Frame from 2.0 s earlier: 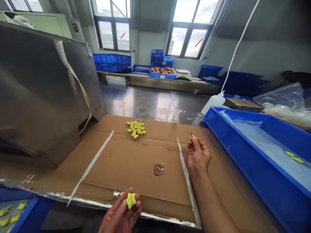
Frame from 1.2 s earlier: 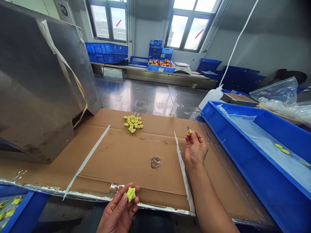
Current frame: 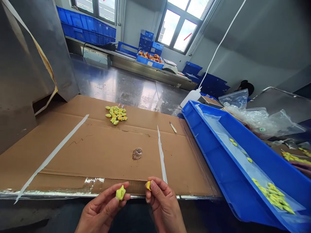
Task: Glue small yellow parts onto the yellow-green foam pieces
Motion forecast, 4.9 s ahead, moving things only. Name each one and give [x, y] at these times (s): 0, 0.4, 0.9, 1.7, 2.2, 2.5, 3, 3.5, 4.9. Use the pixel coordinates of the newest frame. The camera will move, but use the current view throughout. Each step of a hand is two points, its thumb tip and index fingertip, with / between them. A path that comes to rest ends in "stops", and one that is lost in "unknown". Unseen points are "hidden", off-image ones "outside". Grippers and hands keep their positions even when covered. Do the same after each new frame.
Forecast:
small yellow part: [148, 185] [146, 187] [143, 189] [157, 187] [159, 188] [157, 188] [164, 200] [151, 178] hidden
left hand: [123, 195]/[122, 185] [121, 193]/[119, 183] [122, 194]/[117, 183] [119, 195]/[119, 185] stops
right hand: [152, 182]/[149, 179] [149, 183]/[146, 182] [144, 185]/[144, 182] [159, 186]/[154, 183] [161, 189]/[156, 182] [160, 187]/[157, 182] [165, 196]/[164, 197] [153, 177]/[153, 173] [137, 147]/[137, 150]

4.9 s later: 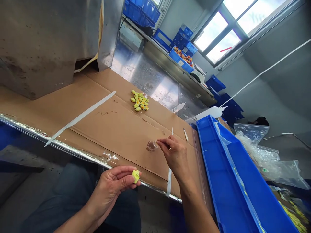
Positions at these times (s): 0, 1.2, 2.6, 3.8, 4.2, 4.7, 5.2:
small yellow part: hidden [160, 144] [161, 143] [160, 143] [160, 144] [168, 148] [142, 170]
right hand: [160, 140]/[156, 142] [162, 141]/[160, 143] [163, 139]/[162, 141] [163, 140]/[161, 142] [162, 141]/[160, 143] [170, 145]/[169, 147] [144, 166]/[143, 167]

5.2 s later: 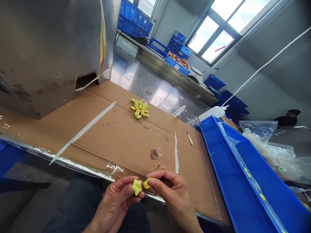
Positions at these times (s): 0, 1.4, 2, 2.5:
small yellow part: [147, 184] [140, 183] stops
right hand: [149, 179]/[148, 180] [144, 181]/[140, 182] [144, 183]/[138, 184] [144, 184]/[139, 183]

